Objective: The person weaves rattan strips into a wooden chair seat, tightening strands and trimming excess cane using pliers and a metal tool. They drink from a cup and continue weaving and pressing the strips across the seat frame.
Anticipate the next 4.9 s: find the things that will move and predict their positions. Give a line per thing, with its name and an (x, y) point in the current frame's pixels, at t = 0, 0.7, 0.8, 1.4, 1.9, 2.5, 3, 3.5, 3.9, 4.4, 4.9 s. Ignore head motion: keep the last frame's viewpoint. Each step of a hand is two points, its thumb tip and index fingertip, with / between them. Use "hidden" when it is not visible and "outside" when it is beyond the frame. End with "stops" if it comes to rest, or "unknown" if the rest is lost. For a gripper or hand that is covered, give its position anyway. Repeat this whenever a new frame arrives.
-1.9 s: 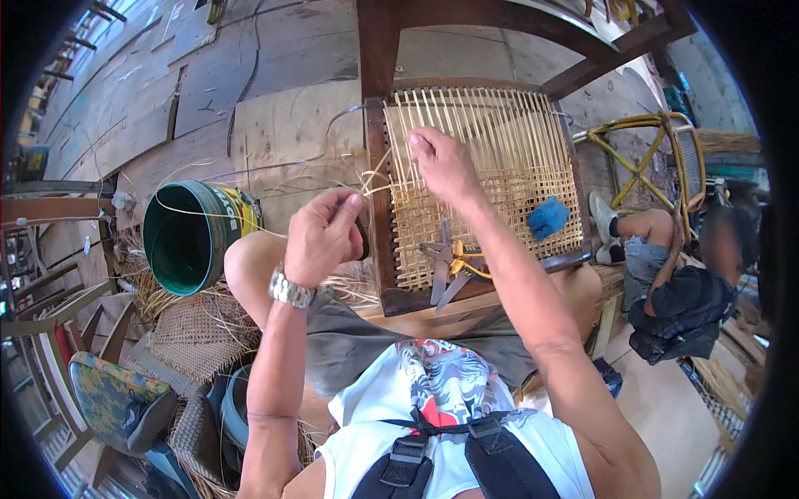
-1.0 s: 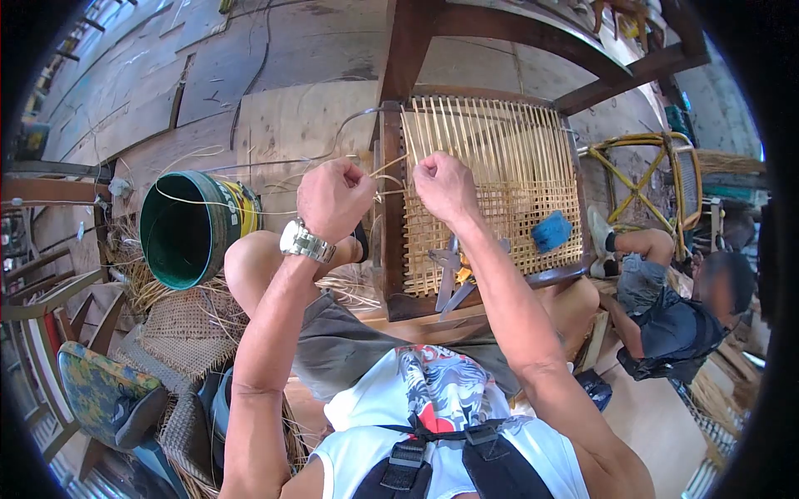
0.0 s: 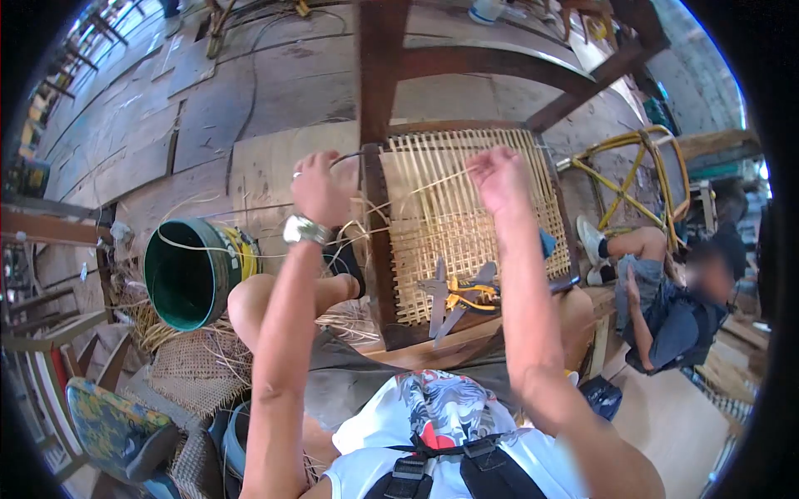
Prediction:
long thin metal weaving rod: (447, 148) (431, 150) (431, 153) (451, 173) (465, 171) (452, 178) (428, 175) (430, 169) (410, 174) (415, 170) (407, 170)
long pale rattan strand: (418, 191) (423, 212) (419, 214) (434, 196) (464, 204) (435, 220) (441, 193) (443, 200) (436, 216) (505, 180) (512, 172)
left hand: (354, 163)/(340, 159) (280, 193)/(276, 200) (281, 199)/(277, 207) (343, 192)/(337, 198) (363, 186)/(356, 188) (361, 188)/(357, 191) (315, 197)/(312, 198) (365, 189)/(359, 192) (326, 193)/(321, 197) (376, 184)/(368, 187) (360, 193)/(358, 191)
right hand: (492, 149)/(495, 146) (558, 156)/(557, 155) (565, 165)/(563, 164) (523, 156)/(518, 151) (547, 144)/(545, 143) (583, 158)/(582, 159) (473, 157)/(471, 157) (442, 161)/(441, 165) (425, 175)/(422, 178) (428, 176)/(428, 177) (422, 177)/(423, 175)

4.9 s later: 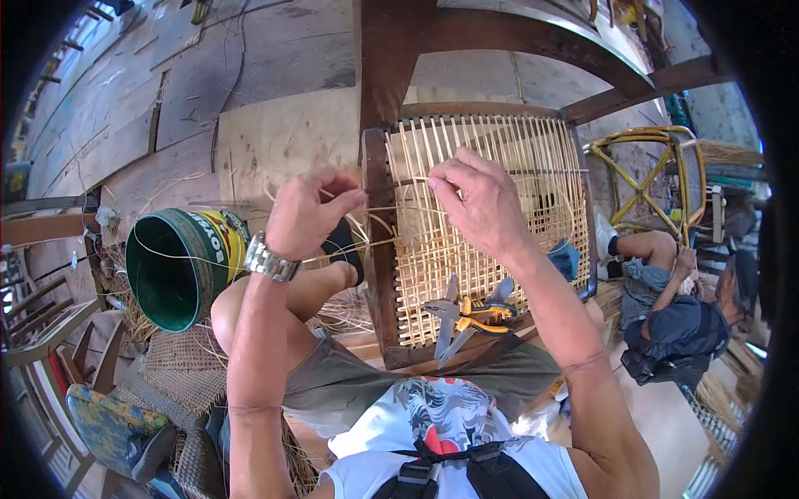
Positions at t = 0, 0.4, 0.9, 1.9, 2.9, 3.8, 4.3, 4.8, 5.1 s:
long thin metal weaving rod: (424, 180) (419, 187) (416, 186) (379, 179) (352, 207) (492, 215) stops
long pale rattan strand: (556, 191) (558, 189) (583, 153) (549, 125) (537, 104) (548, 117) (567, 115) (557, 110) (547, 113)
left hand: (359, 197)/(357, 192) (372, 194)/(364, 192) (370, 191)/(363, 197) (365, 192)/(361, 195) (364, 191)/(357, 194) (391, 197)/(402, 188) (368, 207)/(385, 189) (374, 198)/(389, 191) (383, 196)/(397, 194)
right hand: (440, 182)/(442, 179) (438, 183)/(440, 180) (446, 168)/(449, 166) (423, 183)/(427, 179) (421, 181)/(425, 174) (414, 180)/(415, 182) (445, 183)/(443, 182) (425, 186)/(427, 186) (416, 188)/(418, 185)

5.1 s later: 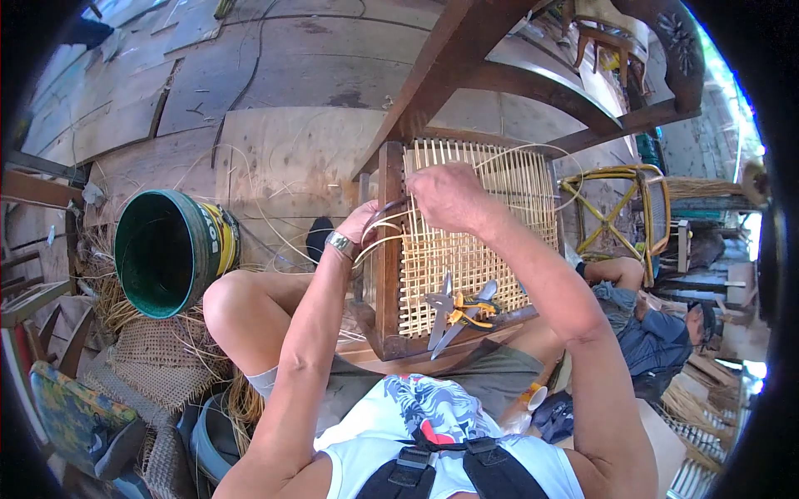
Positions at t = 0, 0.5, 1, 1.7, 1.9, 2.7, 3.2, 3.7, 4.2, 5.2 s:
long thin metal weaving rod: (499, 192) (499, 192) (476, 189) (485, 198) (479, 200) (478, 201) (463, 195) stops
long pale rattan strand: (531, 146) (447, 192) (433, 190) (439, 198) (431, 233) (491, 190) (454, 205) (474, 206) (488, 206) (492, 205)
left hand: (389, 202)/(400, 202) (351, 164)/(342, 172) (418, 200)/(379, 182) (424, 208)/(371, 162) (413, 202)/(370, 170) (348, 190)/(333, 194) (316, 188)/(307, 181) (421, 236)/(429, 225) (427, 198)/(430, 196) (447, 194)/(441, 184)
right hand: (427, 193)/(428, 192) (507, 219)/(507, 209) (561, 199)/(563, 190) (580, 220)/(585, 228) (581, 226)/(585, 234) (573, 219)/(572, 219) (572, 209)/(571, 211) (571, 216)/(571, 218) (574, 218)/(575, 220) (576, 222)/(576, 225)

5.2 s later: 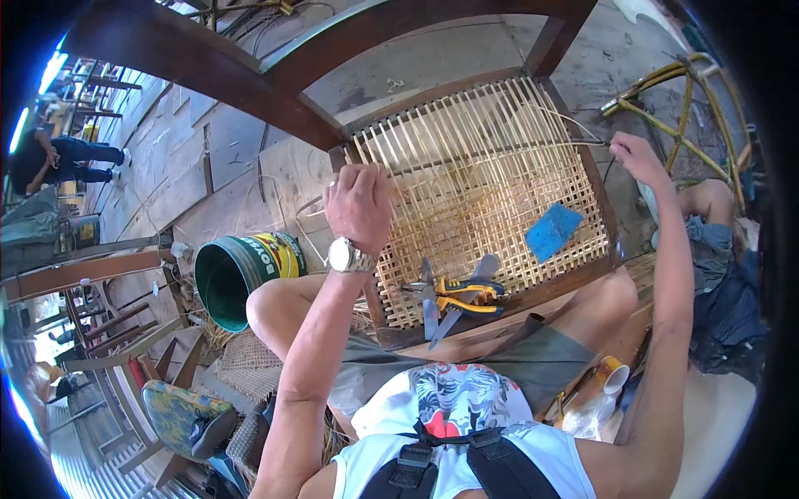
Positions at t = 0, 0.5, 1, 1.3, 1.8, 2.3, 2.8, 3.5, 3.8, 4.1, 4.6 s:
long thin metal weaving rod: (474, 153) (468, 157) (486, 150) (480, 149) (464, 162) (454, 155) stops
long pale rattan strand: (468, 165) (471, 165) (525, 159) (566, 108) (590, 156) (497, 160) (460, 169) (367, 188) (303, 196) (248, 217) (282, 178)
left hand: (388, 179)/(377, 172) (352, 204)/(339, 211) (396, 190)/(378, 167) (620, 168)/(610, 150) (600, 177)/(594, 174) (554, 256)/(592, 218) (337, 251)/(339, 248) (306, 186)/(309, 192) (235, 219)/(227, 229) (132, 264)/(131, 273) (252, 226)/(243, 211)
right hand: (616, 147)/(619, 151) (619, 150)/(622, 153) (626, 152)/(625, 151) (637, 158)/(633, 158) (609, 131)/(610, 130) (605, 112)/(604, 98) (581, 145)/(593, 145) (376, 186)/(375, 179) (381, 185)/(374, 178) (382, 193)/(384, 186) (389, 213)/(378, 180)

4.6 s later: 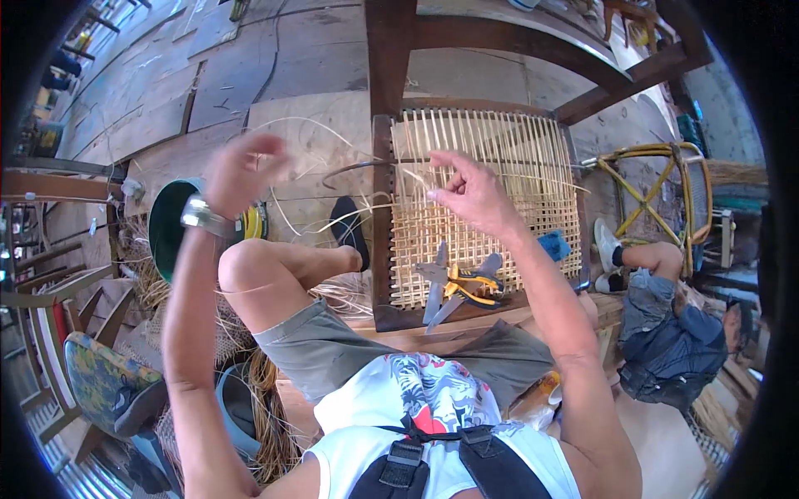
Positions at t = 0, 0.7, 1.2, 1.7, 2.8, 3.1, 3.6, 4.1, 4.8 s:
long pale rattan strand: (318, 124) (358, 132) (390, 166) (391, 167) (399, 165) (454, 177) (480, 172) (462, 174) (443, 178)
left hand: (277, 161)/(268, 142) (357, 165)/(353, 156) (360, 159)/(348, 99) (354, 197)/(365, 190) (364, 175)/(362, 179) (375, 186)/(361, 189) (316, 186)/(277, 196) (207, 144)/(206, 186) (68, 207)/(66, 235)
right hand: (434, 191)/(431, 158) (420, 179)/(416, 173) (416, 188)/(417, 176) (428, 182)/(423, 175) (443, 158)/(443, 155) (548, 154)/(548, 151) (584, 192)/(591, 199) (613, 208)/(614, 201) (608, 198)/(608, 195)

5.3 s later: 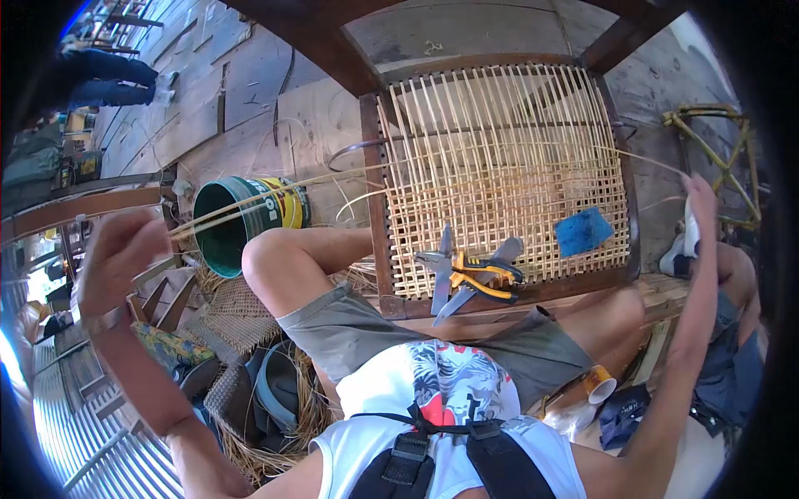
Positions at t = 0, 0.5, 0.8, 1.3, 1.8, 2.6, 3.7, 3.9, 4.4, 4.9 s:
long pale rattan strand: (443, 156) (451, 151) (482, 147) (500, 146) (496, 147) (487, 150) (488, 148) (494, 151) (449, 139) (450, 137)
left hand: (161, 221)/(162, 232) (220, 203)/(215, 235) (340, 179)/(343, 196) (386, 199)/(396, 153) (371, 186)/(375, 185) (348, 195)/(349, 192) (361, 188)/(361, 187) (375, 179)/(375, 176) (363, 159)/(364, 145) (347, 168)/(356, 152)
right hand: (690, 183)/(693, 189) (628, 152)/(631, 150) (688, 177)/(694, 181) (633, 150)/(636, 156) (667, 163)/(672, 171) (662, 183)/(662, 187) (655, 175)/(653, 176) (652, 176)/(652, 181) (583, 135)/(579, 101) (372, 154)/(358, 152)

